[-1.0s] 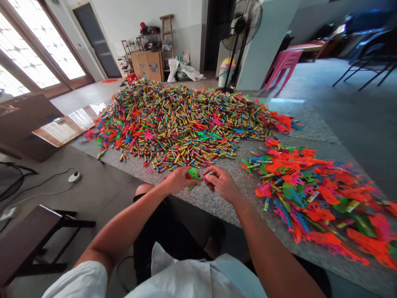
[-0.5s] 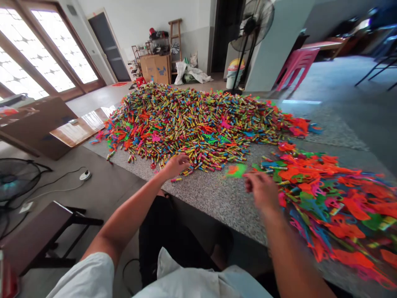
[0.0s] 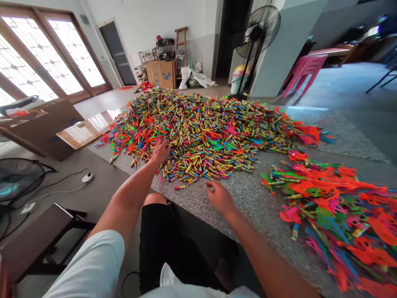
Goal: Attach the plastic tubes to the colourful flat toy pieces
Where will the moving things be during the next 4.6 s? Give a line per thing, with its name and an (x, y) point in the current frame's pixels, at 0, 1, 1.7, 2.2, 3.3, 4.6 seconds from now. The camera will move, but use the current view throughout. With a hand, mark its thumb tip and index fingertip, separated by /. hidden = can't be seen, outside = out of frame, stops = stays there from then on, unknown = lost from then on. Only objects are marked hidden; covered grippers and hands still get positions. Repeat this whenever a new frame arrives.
pink flat toy piece: hidden (159, 143) (159, 143) hidden (224, 175) (317, 181)
small tube with pink tip: (209, 185) (212, 194) (211, 196) (211, 196) (233, 191) (330, 196)
left hand: (169, 147)/(168, 141) (185, 156)/(186, 150) (178, 147)/(177, 141) unknown
right hand: (207, 188)/(205, 184) (213, 197)/(214, 196) (213, 200)/(212, 199) (212, 200)/(213, 200) (234, 193)/(230, 188) (328, 197)/(324, 194)

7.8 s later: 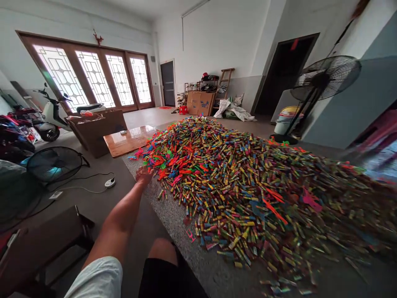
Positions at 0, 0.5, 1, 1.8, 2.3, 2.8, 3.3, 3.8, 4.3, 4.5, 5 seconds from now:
handful of plastic tubes: hidden hidden hidden (249, 239) (259, 228) (260, 188) hidden hidden hidden hidden hidden
handful of tubes and orange pieces: hidden hidden hidden hidden hidden hidden (259, 199) (256, 199) (253, 200) (250, 176) hidden
left hand: (153, 169)/(147, 166) (168, 170)/(162, 164) (174, 173)/(166, 166) (244, 232)/(227, 203) (253, 218)/(233, 200) (258, 177)/(251, 179) (211, 164)/(205, 160) unknown

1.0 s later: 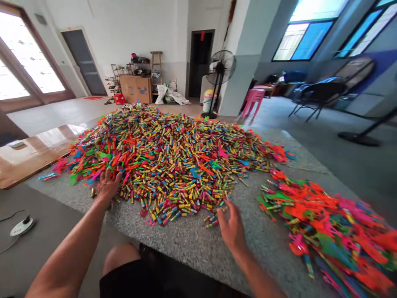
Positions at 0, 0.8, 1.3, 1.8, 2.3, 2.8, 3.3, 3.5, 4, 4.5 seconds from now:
handful of plastic tubes: hidden (195, 197) (200, 186) (194, 157) hidden hidden hidden hidden hidden hidden
handful of tubes and orange pieces: hidden hidden hidden hidden (196, 165) (194, 166) (192, 168) (186, 150) hidden hidden
left hand: (120, 172)/(108, 169) (191, 194)/(176, 179) (195, 180)/(180, 174) (190, 149)/(188, 152) (154, 150)/(148, 148) unknown
right hand: (218, 208)/(221, 200) (209, 181)/(214, 178) (209, 173)/(206, 175) (197, 142)/(196, 150) (208, 137)/(208, 140) unknown

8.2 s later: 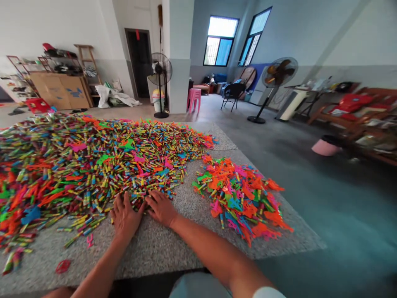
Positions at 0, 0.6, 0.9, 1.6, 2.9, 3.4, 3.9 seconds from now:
left hand: (142, 202)/(126, 193) (153, 226)/(149, 206) (155, 218)/(151, 201) (161, 206)/(152, 193) outside unknown
right hand: (148, 213)/(145, 199) (199, 163)/(200, 160) (205, 162)/(208, 159) (203, 159)/(204, 157) unknown

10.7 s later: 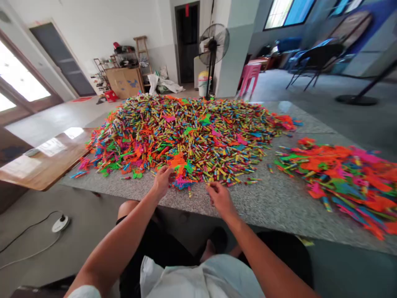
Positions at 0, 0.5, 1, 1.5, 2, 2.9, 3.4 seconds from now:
orange flat toy piece: (176, 164) (192, 180) (186, 182) (189, 187) (190, 188) (241, 185) hidden
small blue and yellow tube: (210, 185) (202, 182) (198, 183) (201, 188) (203, 189) (257, 185) hidden
left hand: (175, 168)/(170, 170) (196, 182)/(192, 179) (193, 184)/(191, 185) (197, 190)/(194, 193) (196, 189)/(196, 192) (193, 185)/(191, 181) (174, 179)/(173, 171)
right hand: (205, 185)/(206, 187) (201, 183)/(202, 182) (200, 182)/(199, 181) (202, 186)/(200, 186) (204, 189)/(203, 187) (258, 189)/(256, 188) unknown

